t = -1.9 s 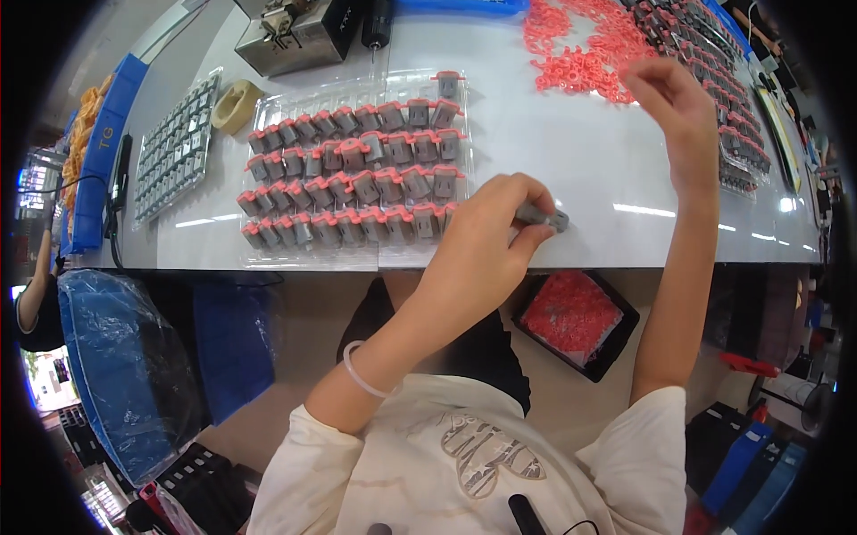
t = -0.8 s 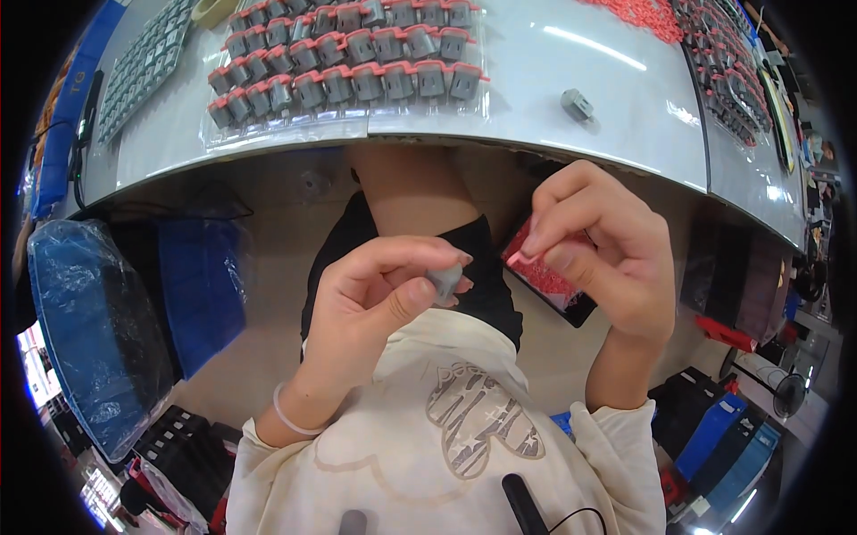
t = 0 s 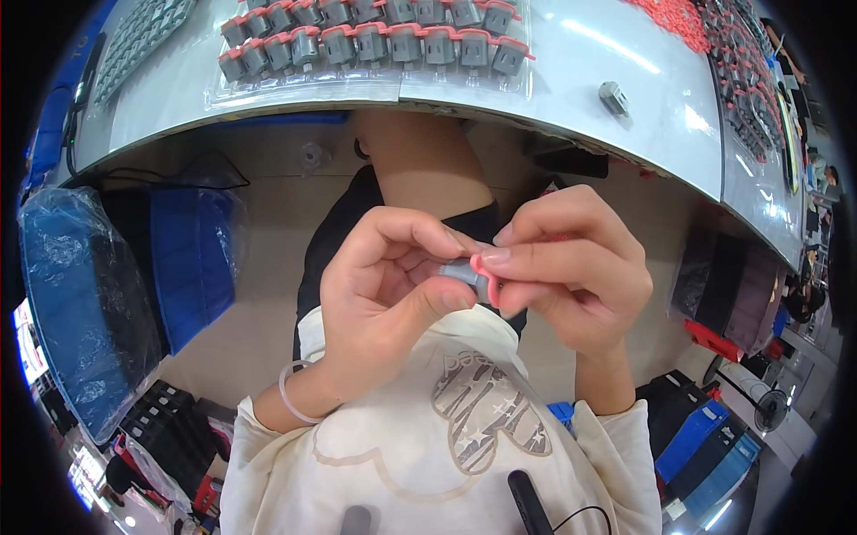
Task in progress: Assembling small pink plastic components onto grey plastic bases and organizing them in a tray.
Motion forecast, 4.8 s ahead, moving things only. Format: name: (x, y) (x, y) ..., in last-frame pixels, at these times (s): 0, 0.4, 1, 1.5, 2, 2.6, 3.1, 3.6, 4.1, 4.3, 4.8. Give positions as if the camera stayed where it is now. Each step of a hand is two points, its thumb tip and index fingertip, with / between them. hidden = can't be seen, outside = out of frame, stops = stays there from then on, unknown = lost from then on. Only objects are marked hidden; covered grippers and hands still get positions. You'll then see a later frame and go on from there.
small grey motor: (462, 278) (489, 293) (482, 255) outside outside stops
pink plastic clip: (486, 277) (511, 297) (503, 255) outside outside stops
small grey motor: (613, 98) (613, 98) (613, 98) (613, 98) (613, 98) (587, 114) (549, 139) (499, 197) (480, 171) (503, 191) (485, 206)
pink plastic clip: hidden hidden hidden hidden hidden hidden hidden hidden (579, 112) (545, 182) (522, 210)
left hand: (462, 298)/(442, 239) (489, 318)/(446, 272) (485, 273)/(433, 253) (455, 209)/(456, 173) (572, 184)/(606, 138) (592, 157)/(619, 128) (561, 155)/(554, 117) (505, 226)/(498, 162) (475, 164)/(485, 147) (496, 209)/(504, 168) (488, 232)/(485, 176)
right hand: (486, 309)/(500, 257) (498, 341)/(504, 284) (494, 316)/(506, 238) outside outside (632, 3)/outside (646, 5)/(645, 2) outside (601, 127)/(592, 108) (551, 226)/(543, 215) (514, 237)/(537, 205)

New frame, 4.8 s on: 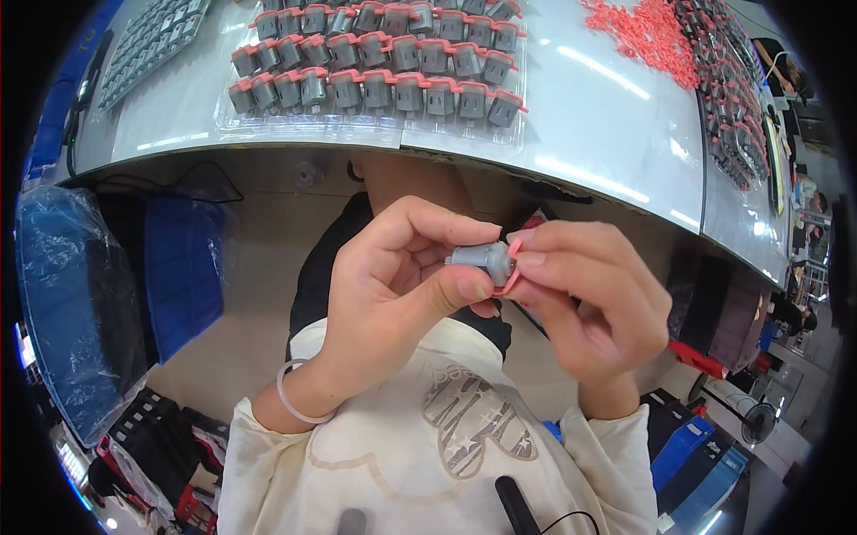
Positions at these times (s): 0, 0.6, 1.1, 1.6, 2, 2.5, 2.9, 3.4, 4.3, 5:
small grey motor: (481, 262) (494, 309) (498, 314) (504, 337) (487, 272) outside outside stops
pink plastic clip: (512, 267) (517, 311) (524, 327) (527, 346) (511, 280) outside outside stops
left hand: (482, 283)/(481, 231) (499, 334)/(509, 285) (509, 351)/(508, 280) (520, 366)/(488, 313) (491, 304)/(476, 228) (424, 226)/(430, 170) (226, 169)/(236, 146) (183, 31)/(187, 6) (214, 14)/(203, 10) (206, 13)/(190, 17)
right hand: (503, 284)/(525, 261) (502, 339)/(528, 310) (502, 346)/(527, 313) (508, 355)/(514, 334) (492, 333)/(512, 242) outside outside (568, 35)/(567, 13) (634, 160)/(637, 148) (634, 159)/(637, 146)

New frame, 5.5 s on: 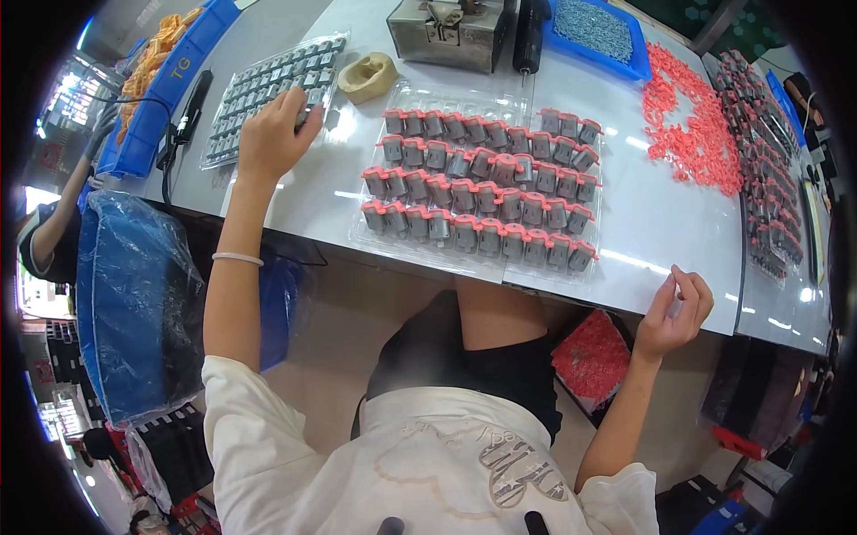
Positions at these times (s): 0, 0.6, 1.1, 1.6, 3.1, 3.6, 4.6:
bunch of three grey motors: (303, 112) hidden hidden hidden hidden (639, 242) (639, 242)
left hand: (316, 106)/(299, 111) (580, 420)/(551, 370) (672, 238)/(664, 225) (665, 263)/(658, 237) (663, 273)/(650, 236) (249, 116)/(248, 97) (285, 115)/(272, 116)

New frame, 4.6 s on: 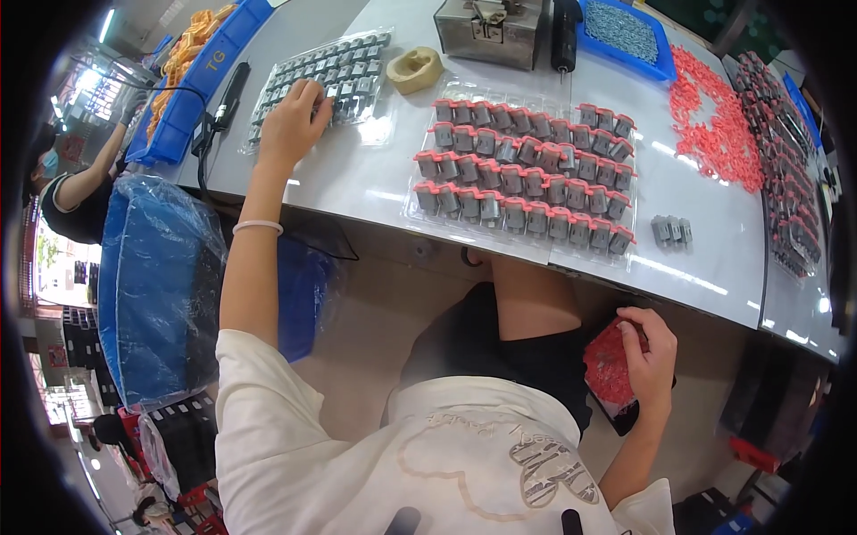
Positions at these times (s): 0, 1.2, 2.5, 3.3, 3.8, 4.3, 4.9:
small grey motor: hidden (265, 194) (699, 287) (693, 228) (693, 228) (693, 228) (700, 230)
small grey motor: hidden hidden (598, 332) (608, 319) (670, 300) (704, 228) (707, 232)
left hand: (330, 103)/(318, 103) (255, 173)/(251, 183) (629, 355)/(633, 313) (566, 282)/(603, 279) (575, 296)/(624, 294) (589, 326)/(604, 328) (677, 249)/(674, 218)
right hand: (632, 324)/(628, 313) (625, 323)/(622, 316) (692, 289)/(694, 275) (591, 372)/(604, 325) (682, 295)/(681, 271) (706, 226)/(706, 207) (698, 246)/(698, 213)

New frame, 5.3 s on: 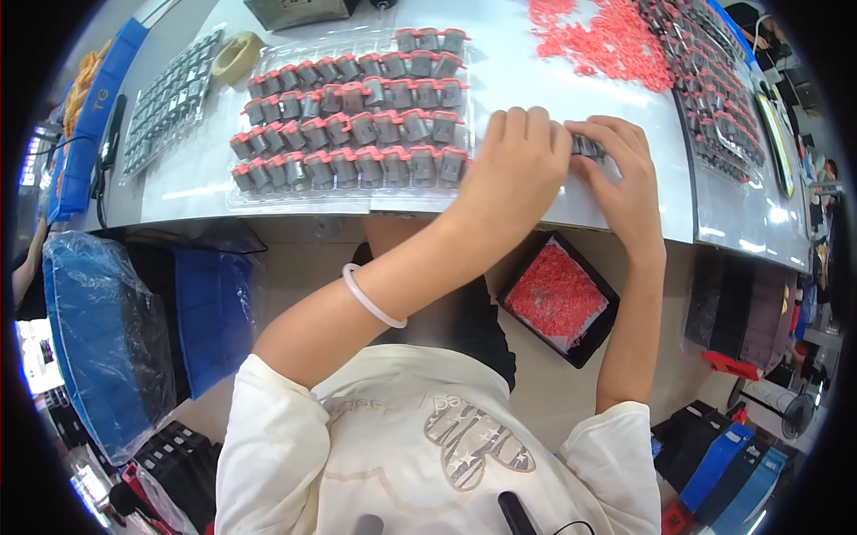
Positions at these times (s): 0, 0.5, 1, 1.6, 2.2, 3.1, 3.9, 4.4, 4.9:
left hand: (541, 162)/(543, 141) (543, 167)/(544, 138) (369, 91)/(362, 41) (141, 155)/(141, 140) (141, 143)/(139, 141) (144, 154)/(142, 139) (144, 154)/(142, 141) (144, 141)/(141, 140) (138, 148)/(144, 138)
right hand: (584, 163)/(576, 129) (586, 168)/(580, 136) (606, 163)/(610, 135) (624, 162)/(621, 144) (629, 165)/(626, 150) (636, 169)/(633, 156) (636, 167)/(633, 154) unknown

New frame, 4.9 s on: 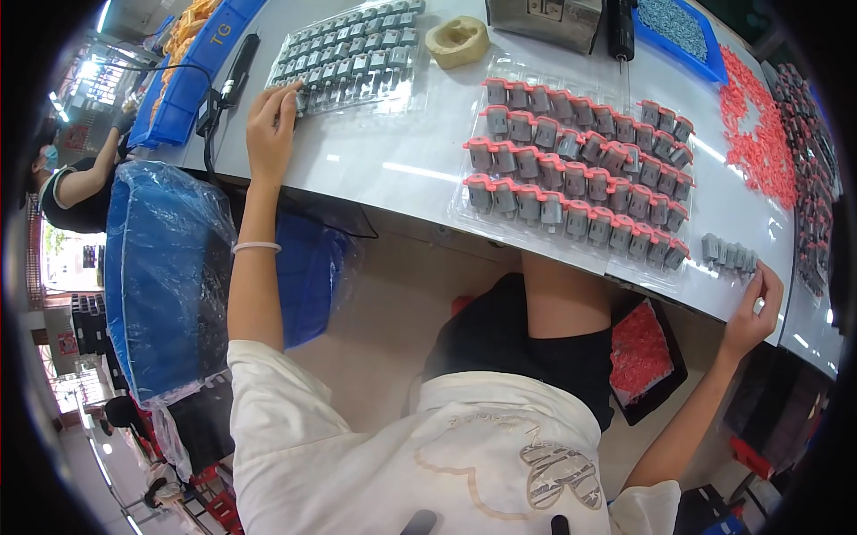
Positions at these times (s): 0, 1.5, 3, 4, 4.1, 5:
bunch of four grey motors: (285, 107) (257, 131) (590, 341) (603, 351) stops
left hand: (289, 95)/(297, 86) (228, 104)/(250, 109) (578, 283)/(602, 310) (568, 276)/(617, 312) (569, 278)/(619, 313) (578, 298)/(622, 309)
right hand: (761, 275)/(761, 262) (760, 273)/(760, 260) (592, 373)/(600, 356) (613, 390)/(597, 396) (611, 392)/(599, 397) (596, 388)/(627, 340)

